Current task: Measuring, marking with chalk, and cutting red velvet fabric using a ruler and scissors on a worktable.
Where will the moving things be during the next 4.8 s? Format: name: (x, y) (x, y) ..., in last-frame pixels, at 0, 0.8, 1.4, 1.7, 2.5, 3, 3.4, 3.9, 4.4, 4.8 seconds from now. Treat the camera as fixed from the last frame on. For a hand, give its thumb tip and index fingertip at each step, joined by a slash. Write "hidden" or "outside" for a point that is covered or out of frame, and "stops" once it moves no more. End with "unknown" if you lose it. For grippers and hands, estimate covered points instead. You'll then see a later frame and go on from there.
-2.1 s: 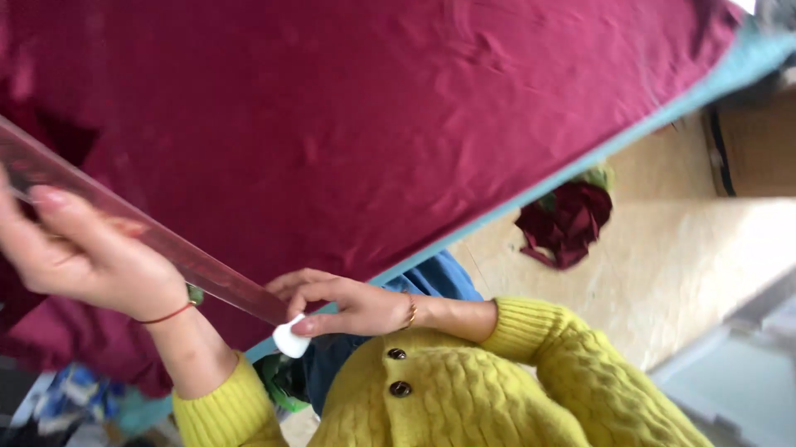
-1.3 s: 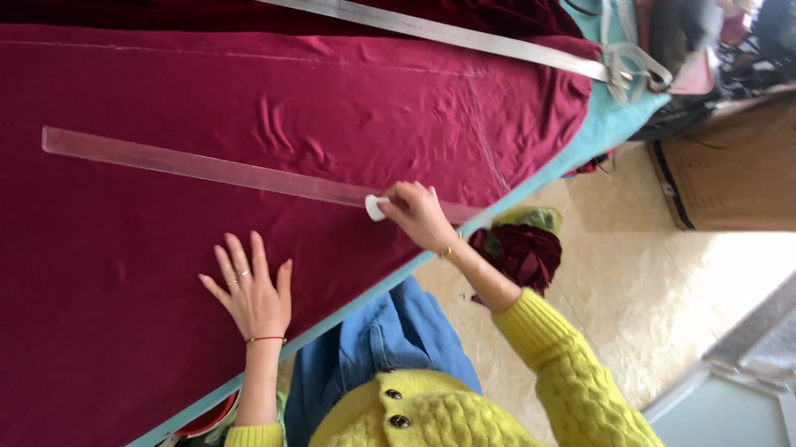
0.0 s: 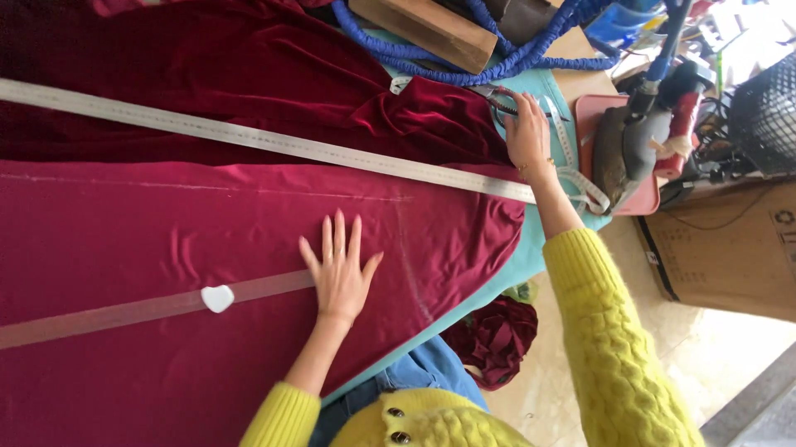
large tailor's scissors: (490, 99) (489, 87) (547, 94) (596, 81) (491, 382) (479, 390) (463, 373) (454, 364) (443, 351) (433, 344)
left hand: (379, 253)/(354, 218) (388, 190)/(352, 156) (387, 189)/(353, 156) (446, 281)/(428, 240) (409, 344)/(415, 329) (415, 350)/(425, 336) (417, 351)/(427, 331) (417, 352)/(425, 329) stops
right hand: (501, 115)/(511, 92) (526, 129)/(522, 96) (555, 117)/(572, 96) (591, 55)/(590, 63) (515, 404)/(489, 384) (496, 413)/(478, 380) (469, 392)/(458, 363) (461, 384)/(451, 362) (440, 365)/(438, 364) (438, 351)/(437, 375)

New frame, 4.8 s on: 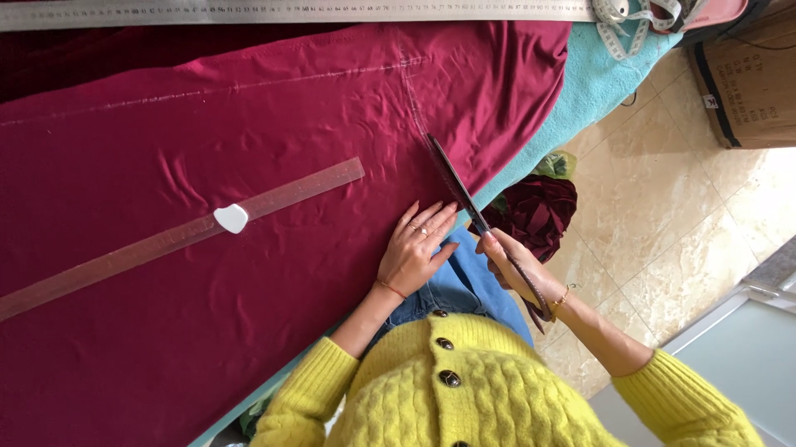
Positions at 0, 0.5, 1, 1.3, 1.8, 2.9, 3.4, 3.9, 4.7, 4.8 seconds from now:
large tailor's scissors: (480, 223) (462, 203) (445, 179) (438, 175) (429, 162) (493, 94) (482, 26) (472, 26) (452, 22) (439, 27)
chalk-marked red fabric: (193, 232) (186, 233) (182, 226) (182, 227) (179, 229) (224, 260) stops
left hand: (460, 240)/(459, 211) (441, 249)/(433, 208) (342, 215)/(387, 197) (327, 218)/(378, 198) (322, 217)/(377, 198) (459, 142)/(424, 92) (463, 132)/(421, 87) (461, 129)/(420, 84) stops
right hand: (485, 232)/(486, 258) (463, 213)/(463, 240) (444, 182)/(437, 211) (434, 178)/(424, 207) (422, 161)/(417, 191) (500, 93)/(508, 124) (495, 19)/(502, 47) (484, 21)/(483, 51) (448, 24)/(469, 38) (438, 33)/(447, 50)

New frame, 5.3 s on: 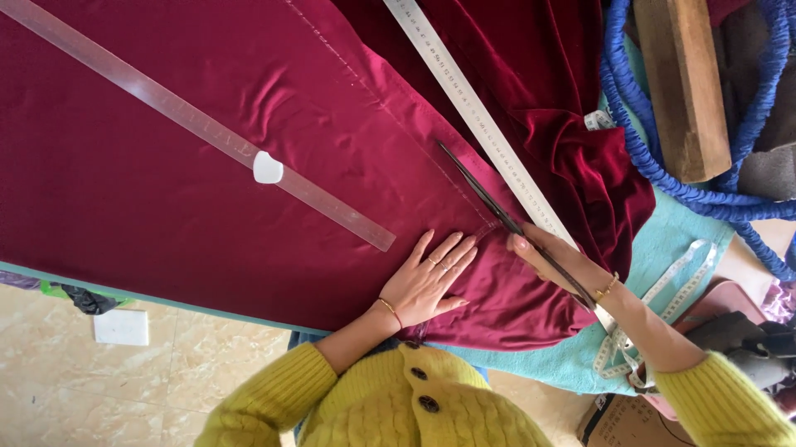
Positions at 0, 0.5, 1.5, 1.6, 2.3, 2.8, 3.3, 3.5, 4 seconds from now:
large tailor's scissors: (512, 227) (491, 200) (437, 142) (433, 139) (386, 93) (344, 59) (291, 12) (284, 4) outside
left hand: (467, 300)/(478, 249) (465, 299)/(476, 248) (463, 304)/(472, 249) (462, 303)/(471, 248) (437, 297)/(452, 251) (378, 260)/(395, 218) (249, 45)/outside outside outside
right hand: (509, 229)/(519, 253) (487, 202)/(505, 226) (424, 149)/(450, 172) (420, 146)/(447, 170) (376, 102)/(399, 134) (333, 68)/(345, 94) (271, 5)/(313, 55) outside/(305, 51) outside/(278, 28)

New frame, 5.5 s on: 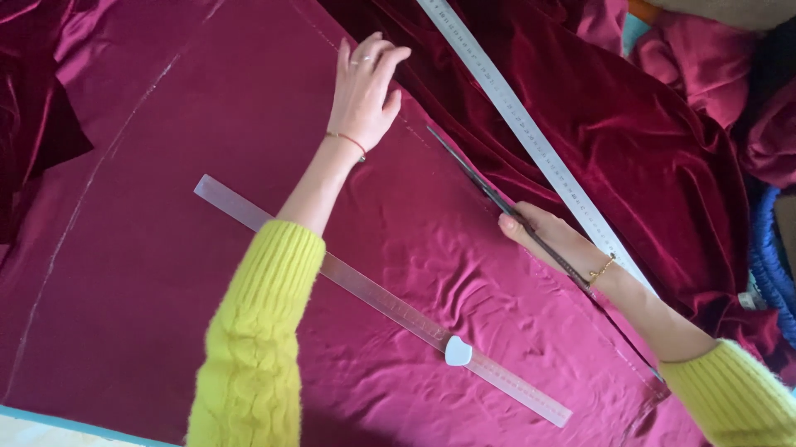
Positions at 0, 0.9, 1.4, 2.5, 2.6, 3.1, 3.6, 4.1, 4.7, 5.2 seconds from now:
large tailor's scissors: (506, 207) (481, 182) (476, 183) (478, 186) (478, 185) (466, 168) (455, 153) (434, 134) (441, 137) (404, 107)
left hand: (394, 89)/(406, 53) (383, 109)/(379, 75) (383, 109)/(376, 75) (384, 108)/(376, 72) (384, 108)/(377, 72) (379, 105)/(369, 69) (374, 99)/(361, 65) (329, 35)/outside (345, 43)/outside (323, 28)/outside
right hand: (498, 219)/(512, 237) (483, 192)/(475, 211) (471, 198)/(480, 217) (475, 196)/(472, 214) (475, 194)/(473, 215) (462, 178)/(465, 203) (448, 161)/(462, 189) (429, 140)/(433, 170) (433, 147)/(450, 172) (395, 110)/(409, 143)

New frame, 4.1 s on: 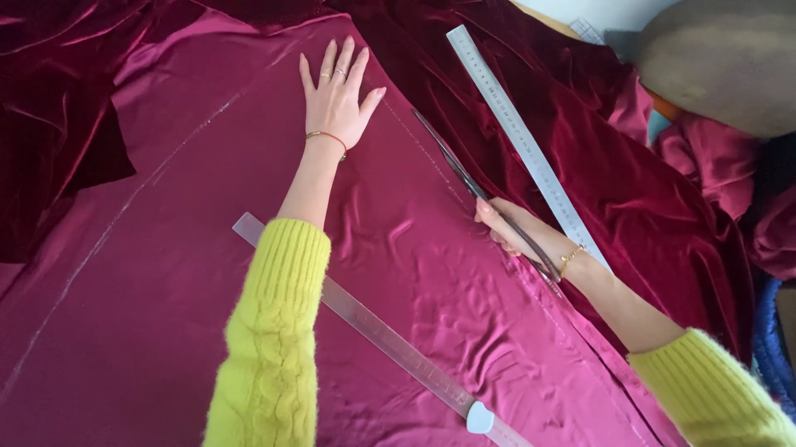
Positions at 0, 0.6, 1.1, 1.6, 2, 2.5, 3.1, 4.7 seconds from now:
large tailor's scissors: (481, 195) (484, 197) (456, 167) (448, 160) (428, 135) (413, 114) (402, 95) (388, 84)
left hand: (382, 88)/(365, 49) (397, 99)/(364, 44) (377, 82)/(359, 44) (354, 68)/(334, 22) (342, 54)/(329, 10) (320, 31)/(332, 7) (325, 32)/(321, 11) (307, 34)/(316, 17)
right hand: (478, 201)/(474, 228) (479, 207)/(487, 230) (451, 171)/(453, 200) (442, 165)/(451, 196) (419, 139)/(428, 172) (405, 119)/(416, 152) (393, 97)/(411, 133) (380, 86)/(402, 124)

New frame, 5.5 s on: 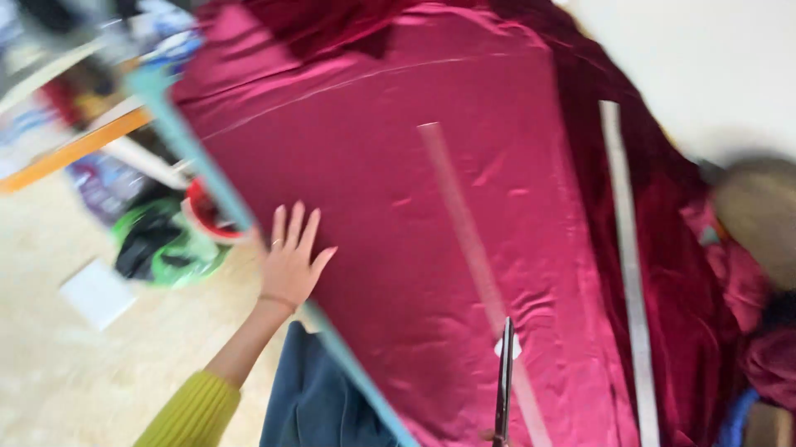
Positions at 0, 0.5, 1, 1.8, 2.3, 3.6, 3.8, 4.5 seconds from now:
large tailor's scissors: (469, 292) (399, 422) (219, 371) (144, 268) (113, 171) (143, 159) (158, 135) (189, 112)
chalk-marked red fabric: (429, 242) (429, 242) (429, 242) (429, 242) (429, 242) (429, 242) (429, 242) (413, 264)
left hand: (333, 251)/(317, 212) (317, 261)/(302, 224) (224, 154)/(234, 119) (140, 112)/(164, 110) (162, 98)/(189, 106) (172, 103)/(201, 117) (162, 96)/(193, 111) (151, 80)/(186, 97)

